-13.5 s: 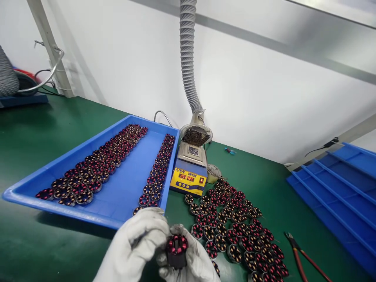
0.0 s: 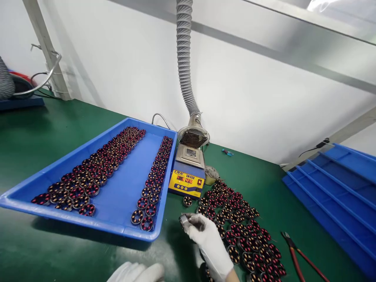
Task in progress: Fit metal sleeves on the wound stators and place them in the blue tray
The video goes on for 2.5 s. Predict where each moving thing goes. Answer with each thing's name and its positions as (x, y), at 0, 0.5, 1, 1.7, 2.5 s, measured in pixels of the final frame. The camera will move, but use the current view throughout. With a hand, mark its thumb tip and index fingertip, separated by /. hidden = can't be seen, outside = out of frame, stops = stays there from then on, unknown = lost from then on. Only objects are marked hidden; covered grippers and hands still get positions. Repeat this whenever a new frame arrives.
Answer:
copper and red wound stator with metal sleeve: (186, 222) (175, 263) (176, 269) (175, 240) (171, 242)
right hand: (182, 217)/(184, 222) (179, 259)/(178, 256) (176, 258)/(180, 259) (176, 246)/(170, 226) (178, 245)/(172, 228)

